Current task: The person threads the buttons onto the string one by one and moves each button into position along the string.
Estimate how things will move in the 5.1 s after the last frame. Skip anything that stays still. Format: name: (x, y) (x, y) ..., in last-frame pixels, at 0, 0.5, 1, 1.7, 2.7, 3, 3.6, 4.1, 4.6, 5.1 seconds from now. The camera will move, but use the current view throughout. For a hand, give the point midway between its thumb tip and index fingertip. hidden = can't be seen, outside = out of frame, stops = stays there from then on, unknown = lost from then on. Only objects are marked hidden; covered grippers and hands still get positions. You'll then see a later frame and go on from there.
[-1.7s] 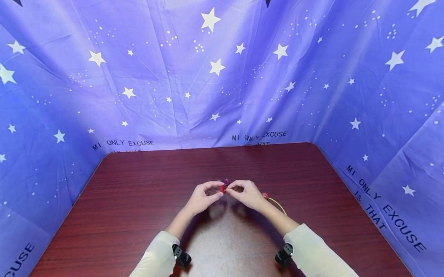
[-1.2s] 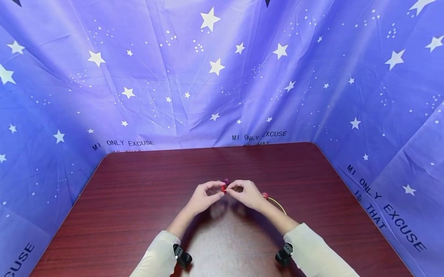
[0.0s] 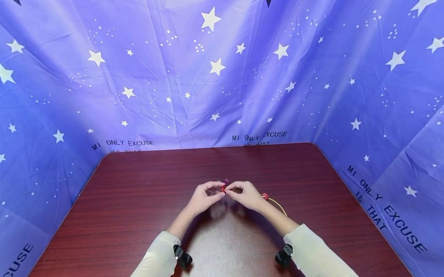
yellow string: (271, 200) (271, 200) (271, 200) (271, 200) (271, 201) (271, 201) (271, 201) (271, 201) (271, 200) (227, 193)

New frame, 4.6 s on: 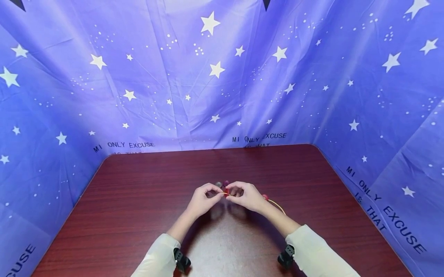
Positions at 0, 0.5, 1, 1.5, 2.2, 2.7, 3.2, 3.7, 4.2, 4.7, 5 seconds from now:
red button: (227, 192) (230, 193) (235, 194) (240, 194) (246, 195) (249, 195) (254, 196) (258, 196) (260, 196) stops
yellow string: (271, 201) (226, 194) (229, 195) (232, 195) (236, 195) (237, 196) (240, 196) (242, 197) stops
right hand: (230, 195) (232, 195) (236, 196) (242, 197) (249, 198) (251, 199) (256, 199) (259, 199) (262, 199) stops

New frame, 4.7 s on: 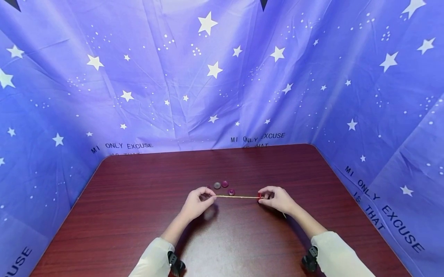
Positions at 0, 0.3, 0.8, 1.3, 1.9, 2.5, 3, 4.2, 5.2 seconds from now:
yellow string: (243, 197) (243, 197) (243, 198) (243, 198) (243, 199) (239, 199) (271, 202) (229, 194) (248, 202)
left hand: (217, 199) (218, 199) (218, 199) (218, 199) (220, 198) (222, 198) (226, 197) (227, 197) (235, 195)
right hand: (262, 199) (263, 199) (264, 199) (264, 199) (262, 197) (239, 191) (226, 196) (234, 195) (243, 193)

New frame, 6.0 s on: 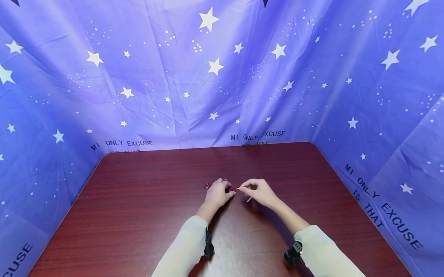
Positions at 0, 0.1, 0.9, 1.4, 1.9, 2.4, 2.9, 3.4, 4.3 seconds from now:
dark magenta button: (233, 189) (233, 189) (233, 189) (230, 187) (228, 186) (224, 187) (224, 186) (225, 188) (227, 188)
yellow string: (249, 199) (249, 199) (250, 200) (250, 200) (251, 199) (250, 198) (250, 198) (248, 199) (230, 190)
left hand: (236, 191) (236, 191) (237, 189) (235, 188) (232, 188) (228, 190) (227, 189) (229, 190) (231, 191)

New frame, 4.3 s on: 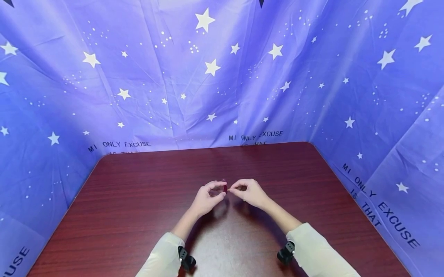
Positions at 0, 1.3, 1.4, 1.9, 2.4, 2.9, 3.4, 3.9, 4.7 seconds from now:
yellow string: (228, 190) (273, 201) (273, 201) (273, 201) (273, 201) (272, 201) stops

